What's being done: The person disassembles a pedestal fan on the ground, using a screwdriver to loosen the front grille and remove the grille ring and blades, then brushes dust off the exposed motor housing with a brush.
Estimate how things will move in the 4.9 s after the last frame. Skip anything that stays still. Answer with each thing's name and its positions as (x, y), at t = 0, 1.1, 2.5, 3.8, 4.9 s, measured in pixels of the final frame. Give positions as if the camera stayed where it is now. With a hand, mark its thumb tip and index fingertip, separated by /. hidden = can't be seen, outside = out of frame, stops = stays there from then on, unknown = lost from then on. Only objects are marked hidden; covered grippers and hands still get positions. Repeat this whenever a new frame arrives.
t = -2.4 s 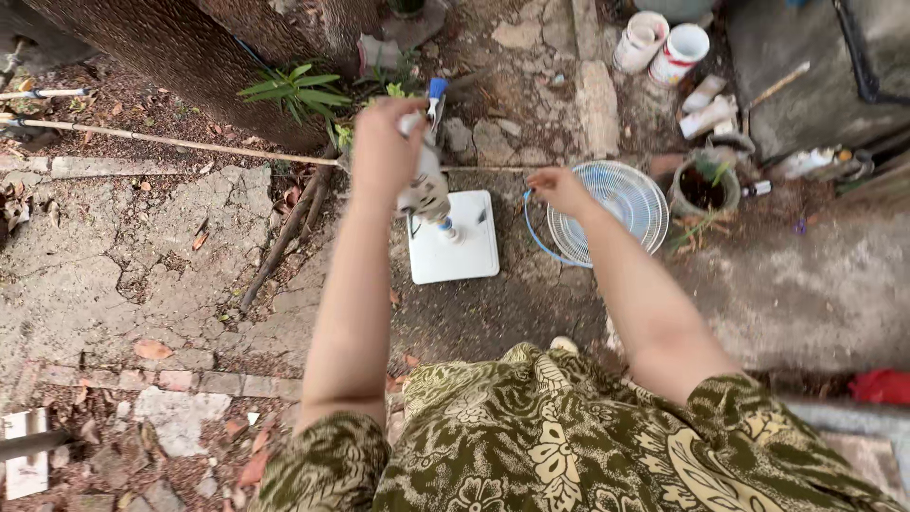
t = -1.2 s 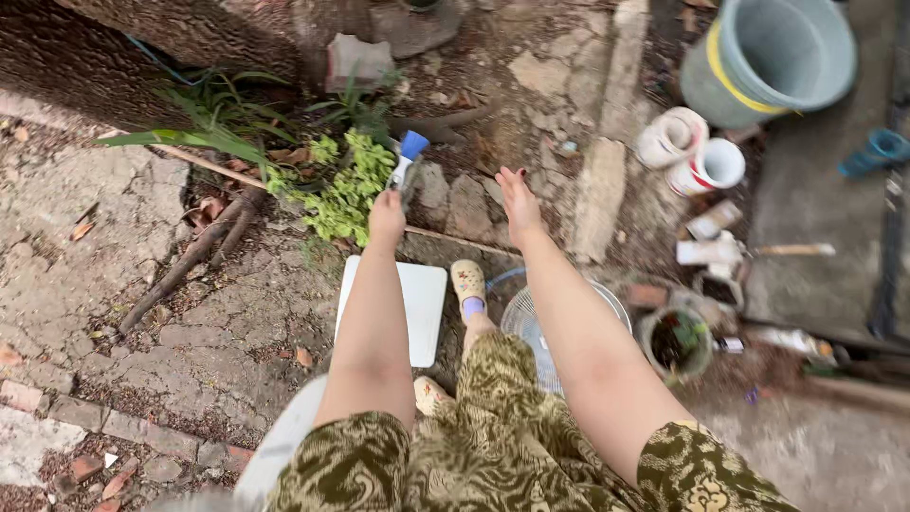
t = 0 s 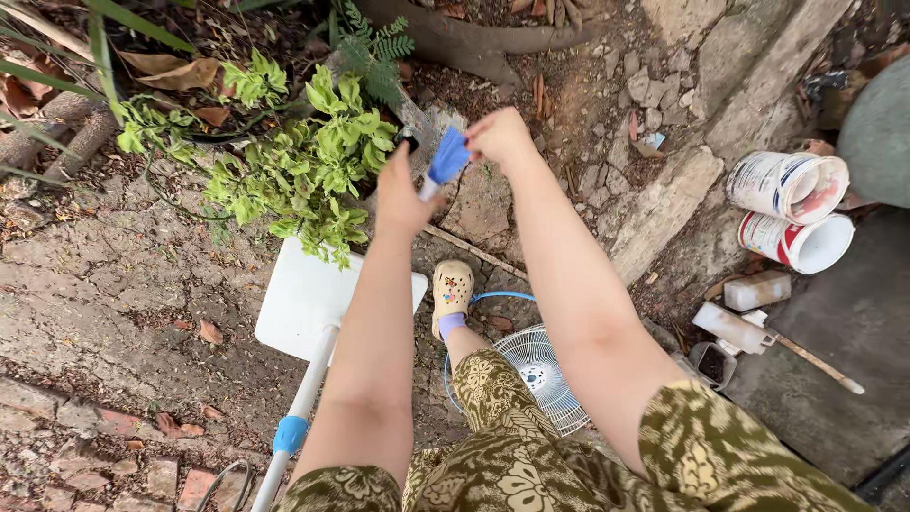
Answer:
blue-bristled brush with white loop handle: (437, 174) (373, 246) (309, 278) (336, 177) hidden
small white toothbrush: hidden hidden (503, 48) (489, 157) hidden
left hand: (460, 184)/(410, 100) (384, 196)/(373, 185) (341, 253)/(337, 255) (395, 195)/(354, 146) unknown
right hand: (455, 142)/(450, 131) (392, 220)/(379, 200) (521, 37)/(525, 20) (529, 161)/(528, 145) unknown

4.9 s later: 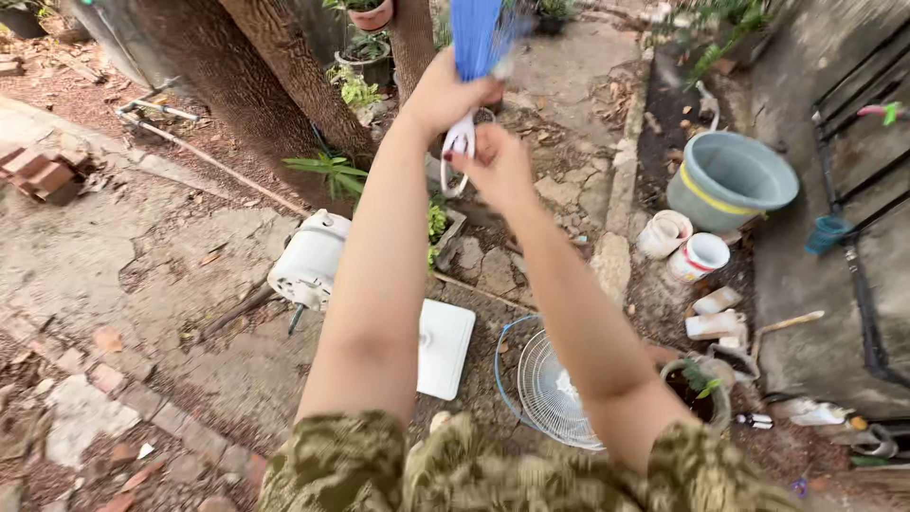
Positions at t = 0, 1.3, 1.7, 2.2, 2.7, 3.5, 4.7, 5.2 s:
blue-bristled brush with white loop handle: (468, 92) (376, 293) (412, 373) (350, 349) (296, 344) (333, 371) (323, 413) (315, 369)
small white toothbrush: hidden (299, 243) (247, 280) (313, 215) (312, 220) (311, 228) (237, 368) (237, 368)
left hand: (494, 91)/(492, 63) (291, 259)/(303, 252) (242, 291)/(257, 289) (321, 236)/(314, 222) (363, 246)/(342, 205) (317, 246)/(311, 237) (250, 395)/(245, 386) (305, 343)/(311, 339)
right hand: (453, 160)/(463, 140) (416, 329)/(424, 303) (430, 384)/(446, 392) (348, 368)/(359, 355) (299, 376)/(304, 372) (322, 406)/(314, 392) (318, 438)/(315, 425) (308, 390)/(308, 380)

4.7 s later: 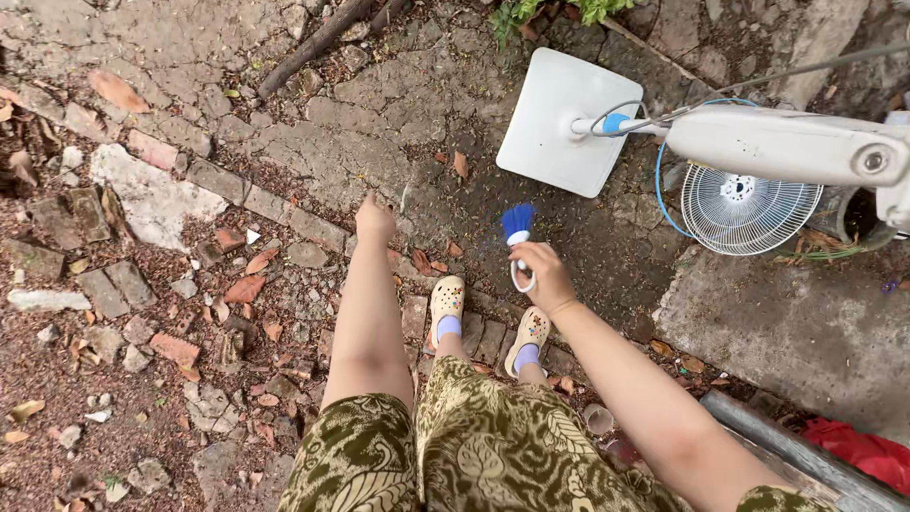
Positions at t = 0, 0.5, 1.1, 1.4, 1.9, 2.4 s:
blue-bristled brush with white loop handle: (519, 245) (558, 212) (834, 307) (699, 253) (825, 233) (778, 234)
left hand: (387, 202)/(372, 188) (491, 152)/(490, 144) (897, 26)/outside (880, 28)/outside (898, 11)/outside (875, 17)/outside
right hand: (517, 271)/(514, 258) (547, 239)/(554, 229) (741, 342)/(779, 364) (670, 284)/(684, 292) (733, 266)/(743, 266) (718, 282)/(746, 279)

